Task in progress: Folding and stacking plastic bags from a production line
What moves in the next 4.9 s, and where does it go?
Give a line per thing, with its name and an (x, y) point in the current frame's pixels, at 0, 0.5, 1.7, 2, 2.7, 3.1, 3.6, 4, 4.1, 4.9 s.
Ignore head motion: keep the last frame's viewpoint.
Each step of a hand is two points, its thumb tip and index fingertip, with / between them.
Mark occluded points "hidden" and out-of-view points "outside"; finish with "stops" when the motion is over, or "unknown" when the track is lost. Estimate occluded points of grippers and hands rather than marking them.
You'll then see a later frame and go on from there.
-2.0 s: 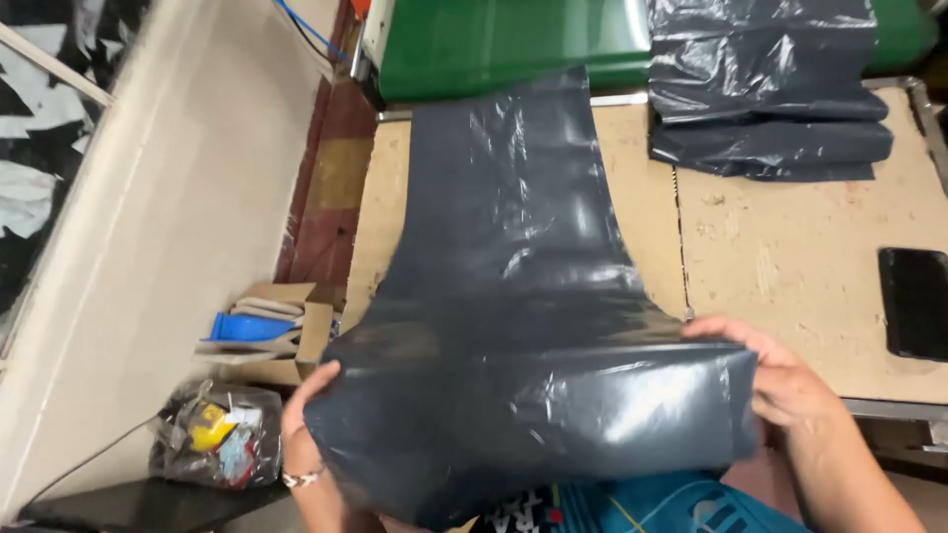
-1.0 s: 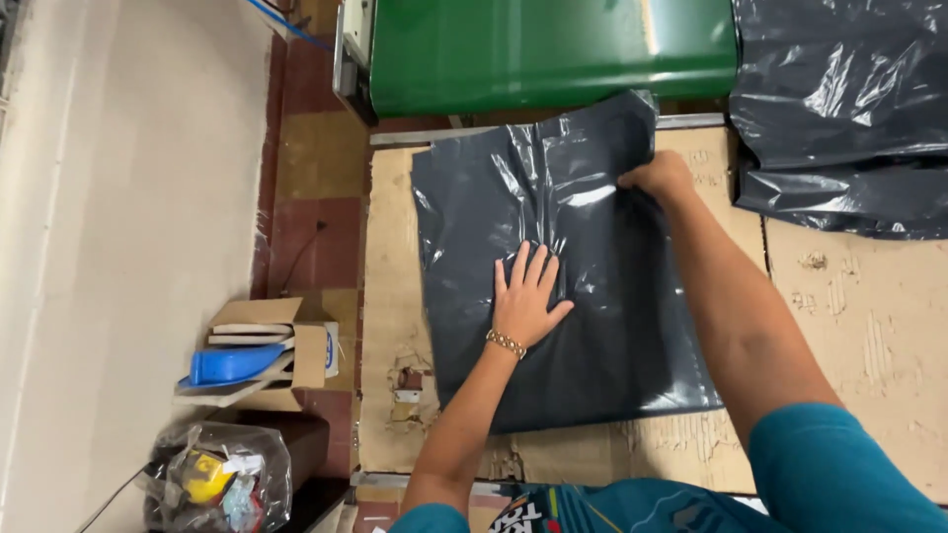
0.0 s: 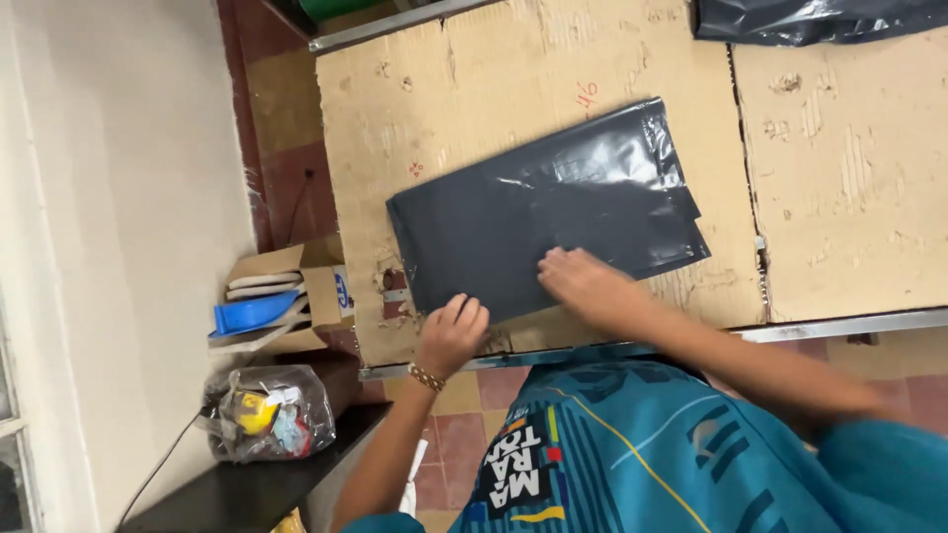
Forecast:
dark gray plastic bag bundle: (545, 210) (542, 232) (500, 247) stops
dark gray plastic bag bundle: (815, 18) (815, 18) outside (833, 119) (930, 142) (808, 106) (859, 108) (815, 175) (832, 176) (882, 218)
left hand: (492, 327)/(486, 309) (428, 229)/(442, 234) (715, 24)/(709, 28) (663, 151)/(634, 158) (724, 139)/(753, 124) (685, 29)/(652, 36) (702, 38)/(760, 56) (656, 129)/(637, 122) (722, 227)/(714, 197) (820, 141)/(783, 168)
right hand: (563, 303)/(543, 277) (603, 286)/(587, 296) outside outside outside outside outside outside (931, 270)/(924, 227) (917, 280)/(887, 282)

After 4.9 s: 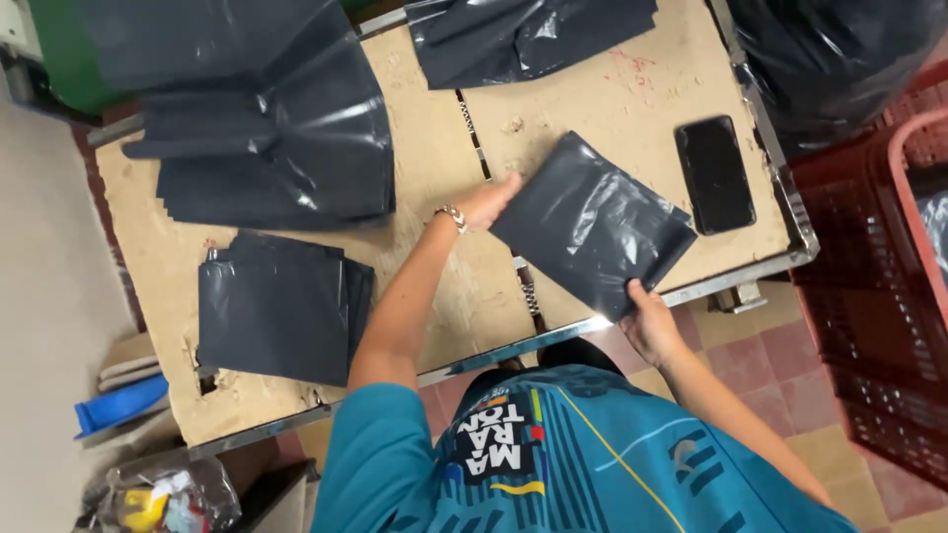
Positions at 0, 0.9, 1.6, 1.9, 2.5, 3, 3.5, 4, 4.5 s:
dark gray plastic bag bundle: (592, 225) (434, 283) (286, 302) (269, 302) (306, 339) (945, 261) hidden hidden hidden
dark gray plastic bag bundle: (252, 111) (252, 111) (252, 111) (252, 111) (252, 111) (252, 111) (252, 111) (252, 111) (173, 109)
left hand: (516, 173)/(517, 193) (201, 315)/(174, 313) (211, 317)/(202, 313) (252, 310)/(200, 291) (269, 330)/(247, 312) (557, 388)/(549, 367) (407, 331)/(401, 322) (259, 333)/(264, 326) (324, 298)/(332, 289)
right hand: (628, 271)/(614, 276) (469, 281)/(464, 255) (316, 313)/(330, 301) (284, 392)/(256, 354) (313, 358)/(308, 272) outside unknown

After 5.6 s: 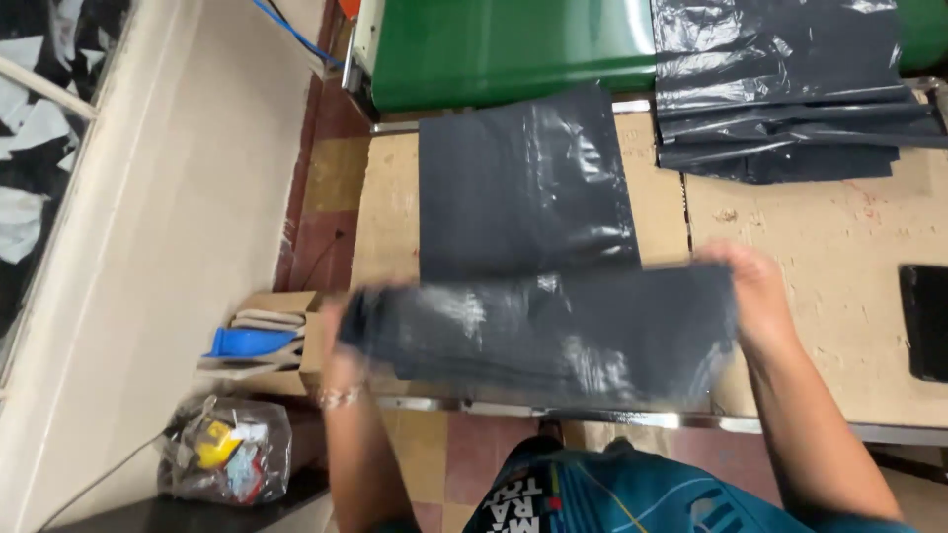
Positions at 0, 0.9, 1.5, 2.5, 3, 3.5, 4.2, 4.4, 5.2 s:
dark gray plastic bag bundle: (533, 274) (537, 217) (521, 261) (527, 299) (476, 291) stops
dark gray plastic bag bundle: (782, 89) (782, 89) (782, 89) (782, 89) (776, 71) (787, 63) (822, 45) (829, 34) (762, 213)
left hand: (361, 319)/(375, 298) (509, 196)/(499, 172) (404, 231)/(411, 231) (470, 284)/(461, 283) (634, 160)/(618, 162) (691, 138)/(670, 139) (757, 215)/(754, 214) (817, 250)/(822, 250) (623, 248)/(615, 248)
right hand: (696, 278)/(692, 275) (582, 121)/(599, 104) (618, 294)/(601, 282) (599, 330)/(590, 334) (923, 109)/(919, 119) (910, 105)/(921, 100) outside/(922, 132) (883, 130)/(874, 145) (899, 334)/(890, 330)

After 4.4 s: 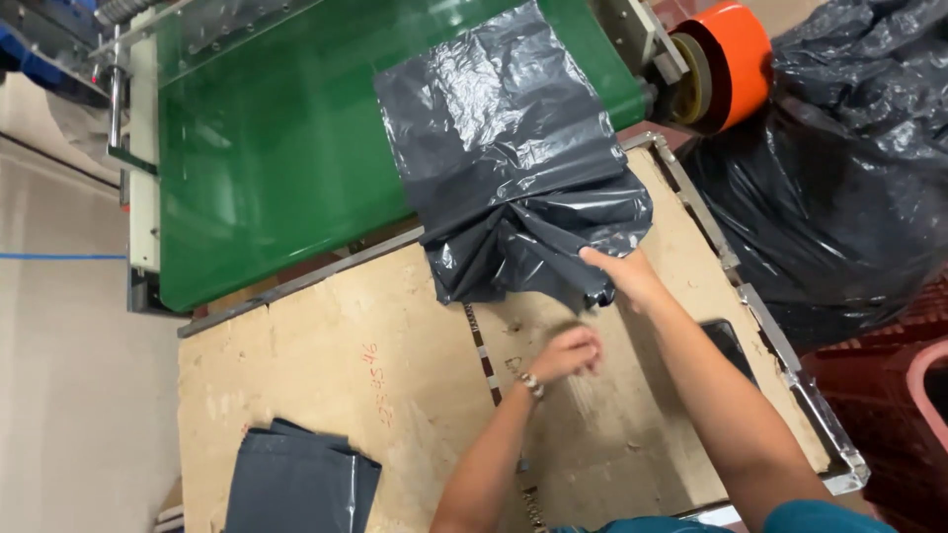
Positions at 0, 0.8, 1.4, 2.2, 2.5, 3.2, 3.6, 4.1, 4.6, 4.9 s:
dark gray plastic bag bundle: (511, 160) (534, 326) (534, 378) (503, 320) (505, 301) (527, 360) (531, 354) (539, 339) (543, 406) (534, 415)
left hand: (597, 347)/(602, 343) (417, 410)/(414, 407) (525, 442)/(519, 441) (411, 476)/(387, 442) (432, 445)/(393, 422) (351, 366)/(398, 353) (392, 347)/(395, 346) (505, 331)/(504, 317) (396, 359)/(414, 352) (460, 476)/(434, 444)
right hand: (585, 240)/(600, 238) (684, 421)/(685, 408) (671, 412)/(660, 389) (598, 382)/(592, 346) (625, 379)/(621, 335) (650, 272)/(621, 274) (586, 252)/(608, 226) (551, 234)/(534, 199) (633, 451)/(615, 447) (622, 481)/(613, 447)

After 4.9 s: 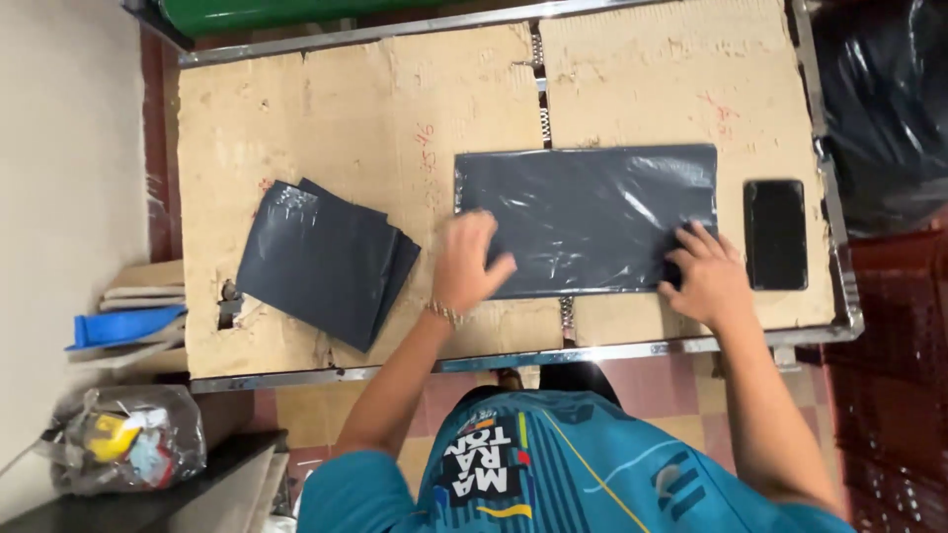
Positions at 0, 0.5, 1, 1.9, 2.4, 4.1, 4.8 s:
dark gray plastic bag bundle: (326, 262) (326, 262) (326, 262) (326, 262) (317, 336) hidden hidden
dark gray plastic bag bundle: (585, 219) (598, 234) (620, 243) (513, 257) (319, 254) hidden hidden
left hand: (505, 254)/(487, 217) (518, 314)/(510, 311) (558, 181)/(555, 208) (249, 248)/(232, 245) (202, 238)/(235, 222) (376, 172)/(372, 170) (267, 111)/(274, 104)
right hand: (659, 287)/(658, 258) (548, 332)/(549, 281) (658, 296)/(641, 300) (538, 253)/(544, 247) (361, 249)/(381, 240) (860, 289)/(874, 266) (612, 109)/(592, 133)

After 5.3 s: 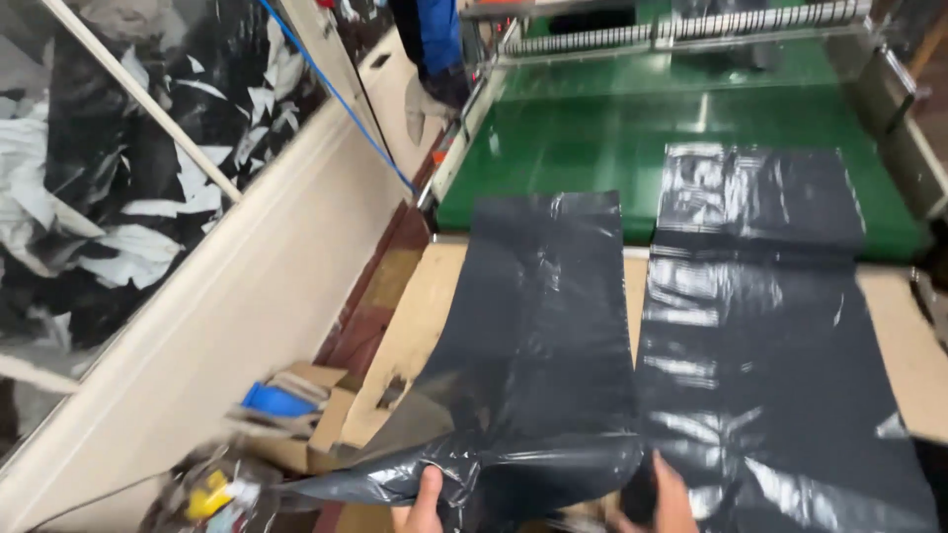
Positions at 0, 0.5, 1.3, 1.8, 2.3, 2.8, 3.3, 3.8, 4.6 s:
dark gray plastic bag bundle: (526, 355) (489, 360) (502, 321) (519, 315) (505, 332) (493, 366) (482, 359) (489, 360) (492, 387)
left hand: (434, 469)/(411, 457) (429, 319)/(432, 300) (430, 408)/(418, 404) (555, 367)/(551, 340) (445, 307)/(473, 311) (446, 346)/(445, 334) (455, 386)/(439, 359) (450, 445)/(448, 398) (439, 376)/(432, 375)
right hand: (602, 507)/(654, 443) (598, 400)/(602, 392) (620, 414)/(645, 411) (580, 286)/(595, 253) (582, 341)/(579, 333) (594, 429)/(585, 421) (532, 424)/(552, 393) (547, 387)/(564, 355) (649, 440)/(648, 433)

